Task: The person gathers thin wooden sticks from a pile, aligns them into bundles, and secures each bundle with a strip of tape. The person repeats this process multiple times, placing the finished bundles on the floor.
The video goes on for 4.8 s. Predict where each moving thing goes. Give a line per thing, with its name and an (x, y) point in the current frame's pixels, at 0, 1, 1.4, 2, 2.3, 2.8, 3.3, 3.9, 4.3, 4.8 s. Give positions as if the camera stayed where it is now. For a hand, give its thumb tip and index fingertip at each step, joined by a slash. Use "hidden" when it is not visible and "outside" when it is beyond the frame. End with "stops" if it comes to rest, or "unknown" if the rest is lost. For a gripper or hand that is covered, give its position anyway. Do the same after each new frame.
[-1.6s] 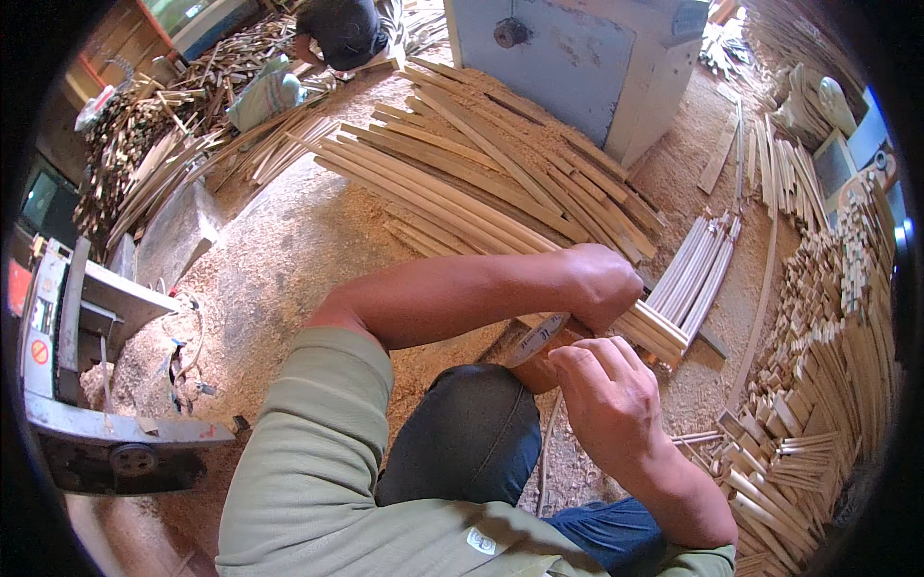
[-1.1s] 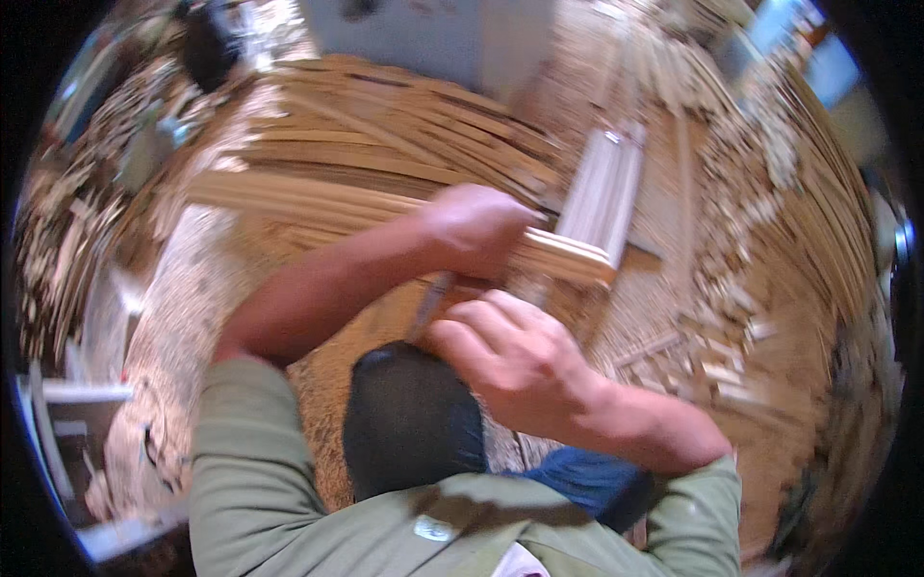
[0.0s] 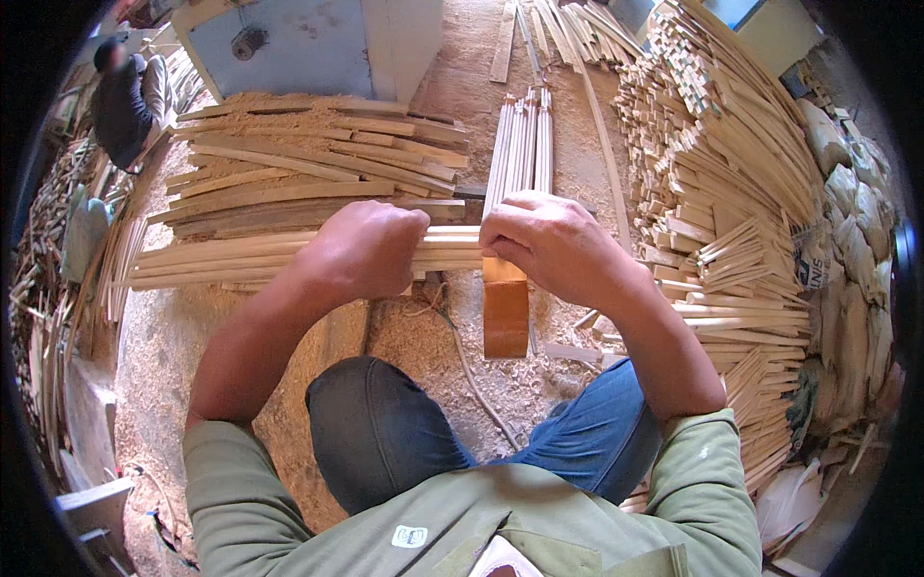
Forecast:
bundle of round wooden sticks: (310, 255) (328, 258) (338, 260) (347, 270) (355, 228) (408, 194) (427, 257) (358, 411) (415, 264) (510, 197)
roll of orange-brown tape: (505, 314) (499, 303) (502, 286) (521, 200) (580, 179) (662, 191) (672, 189) (635, 351) (781, 148) (837, 93)
left hand: (396, 264)/(401, 242) (403, 260)/(405, 238) (413, 270)/(416, 248) (422, 271)/(424, 257) (434, 222)/(428, 196) (443, 214)/(434, 173) (463, 283)/(473, 242) (418, 354)/(410, 322) (446, 275)/(428, 241) (541, 244)/(539, 205)
right hand: (490, 249)/(496, 241) (498, 228)/(490, 265) (491, 229)/(482, 235) (504, 176)/(505, 168) (521, 188)/(536, 157) (576, 236)/(615, 172) (605, 270)/(622, 218) (652, 417)/(657, 443) (722, 182)/(712, 150) (783, 144)/(688, 32)

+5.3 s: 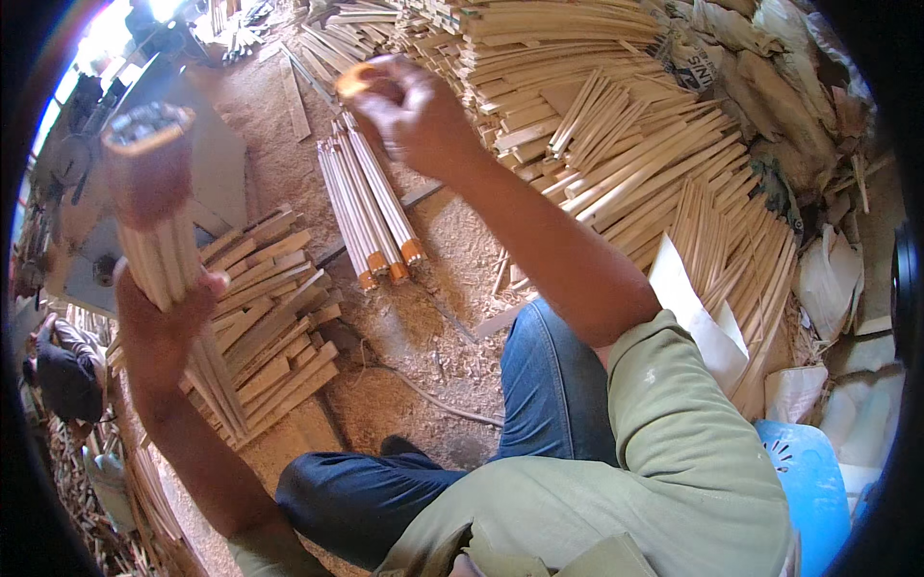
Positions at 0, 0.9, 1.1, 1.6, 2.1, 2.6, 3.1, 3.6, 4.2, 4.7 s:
bundle of round wooden sticks: (173, 296) (208, 258) (182, 227) (264, 35) (338, 150) (330, 150) (260, 210) (281, 175) (254, 331) (250, 340)
roll of orange-brown tape: (364, 87) (610, 186) (610, 186) (610, 186) (610, 186) (610, 186) (608, 186) (485, 174) (280, 416) (275, 425)
left hand: (211, 279)/(188, 259) (47, 242)/(54, 231) (38, 271)/(45, 264) (159, 225)/(184, 212) (395, 203)/(377, 174) (376, 201)/(372, 181) (277, 161)/(269, 167) (305, 183)/(287, 167) (265, 347)/(258, 315) (268, 355)/(258, 333)
right hand: (366, 96)/(368, 80) (517, 162)/(526, 165) (326, 288)/(324, 277) outside (288, 92)/(291, 64) (273, 124)/(283, 98) (581, 158)/(599, 144) (511, 199)/(494, 146) (296, 440)/(248, 375) (274, 424)/(258, 405)

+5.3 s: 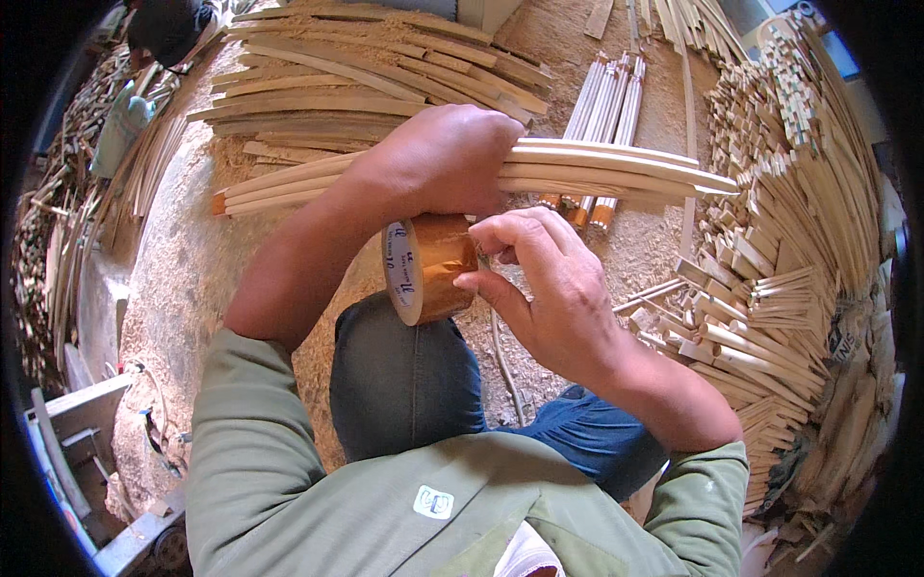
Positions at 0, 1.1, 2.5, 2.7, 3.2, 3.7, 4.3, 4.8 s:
right hand: (468, 274)/(486, 250) (453, 294)/(470, 274) (434, 296)/(445, 273) (434, 292)/(440, 272) (438, 287)/(444, 264) (441, 290)/(454, 272) (442, 289)/(457, 270) (444, 274)/(458, 262)

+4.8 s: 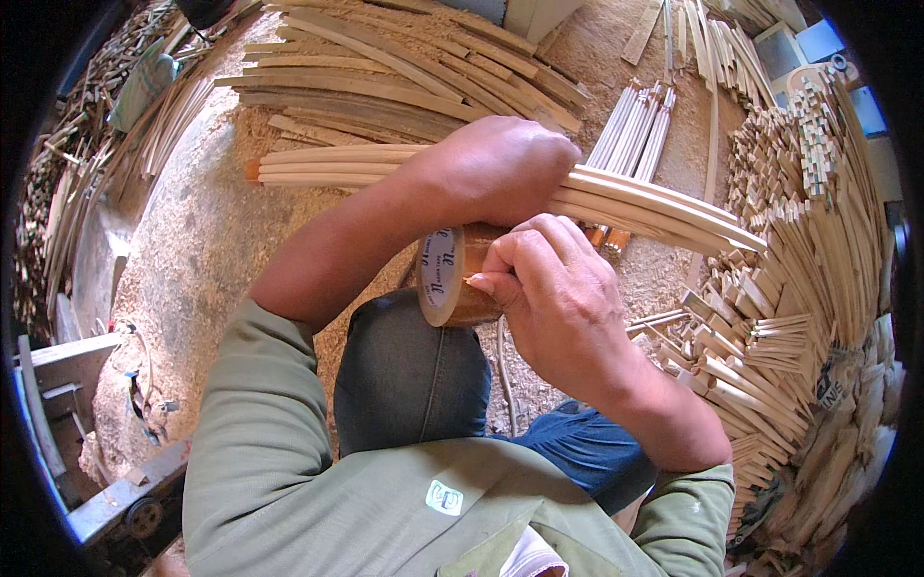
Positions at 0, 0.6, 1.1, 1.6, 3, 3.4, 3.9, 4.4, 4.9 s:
bundle of round wooden sticks: (513, 177) (517, 178) (511, 177) (518, 179) (501, 197) (489, 230) (474, 226) (474, 232) (500, 223)
roll of orange-brown tape: (459, 274) (462, 277) (461, 275) (468, 266) (612, 272) (571, 309) (542, 320) (581, 248) (633, 214)
left hand: (545, 198)/(546, 178) (542, 205)/(546, 181) (533, 207)/(540, 179) (518, 194)/(529, 173) (521, 223)/(532, 196) (516, 252)/(527, 238) (528, 267)/(533, 261) (523, 264)/(530, 258) (535, 234)/(537, 227)
right hand: (487, 277)/(505, 268) (474, 321)/(496, 298) (478, 314)/(494, 294) (477, 325)/(470, 297) (636, 223)/(652, 204) (598, 247)/(605, 246) (555, 273)/(550, 286) (595, 220)/(592, 221) (666, 184)/(660, 181)

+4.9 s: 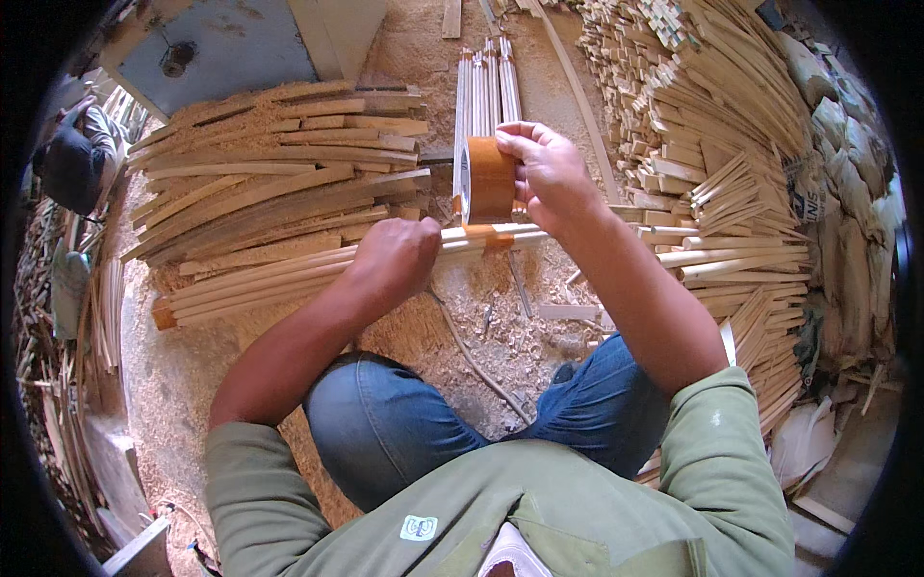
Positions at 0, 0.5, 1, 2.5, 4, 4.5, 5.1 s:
bundle of round wooden sticks: (383, 260) (395, 159) (471, 150) outside (323, 124) (389, 18) (389, 69)
roll of orange-brown tape: (487, 180) (528, 176) (599, 130) (741, 345) (741, 182) (735, 265) (735, 265)
left hand: (418, 250)/(416, 243) (425, 170)/(413, 139) (519, 187)/(501, 149) outside/(589, 501) unknown
right hand: (498, 134)/(495, 134) (518, 147)/(541, 117) (560, 119)/(551, 92) (764, 495)/(809, 527) (732, 176)/(737, 168) (677, 198)/(700, 176) (493, 245)/(494, 181)

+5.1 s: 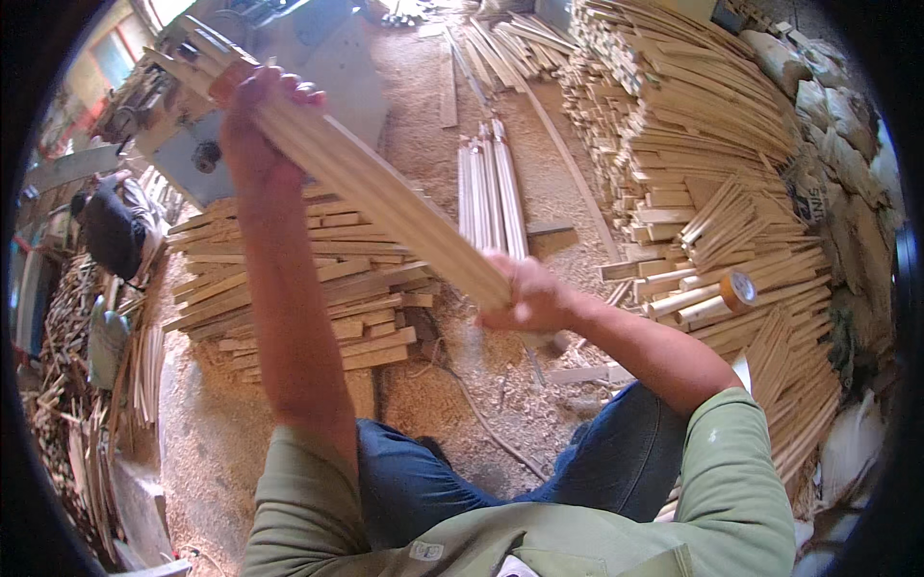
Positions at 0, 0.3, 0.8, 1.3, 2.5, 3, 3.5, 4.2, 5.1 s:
bundle of round wooden sticks: (368, 185) (478, 176) (502, 202) stops
left hand: (262, 74)/(273, 64) (317, 90)/(314, 84) (290, 110)/(293, 105) (364, 123)/(370, 110) (449, 151)/(448, 143) (457, 153)/(455, 148) (471, 157)/(473, 153) (480, 158)/(478, 154) (470, 157)/(470, 154)
right hand: (473, 313)/(471, 260) (484, 244)/(500, 213) (503, 245)/(522, 221) (513, 274)/(523, 259) (755, 414)/(757, 420) (756, 416)/(760, 419) (757, 417)/(761, 420) (763, 408)/(762, 410) (767, 400)/(766, 402)

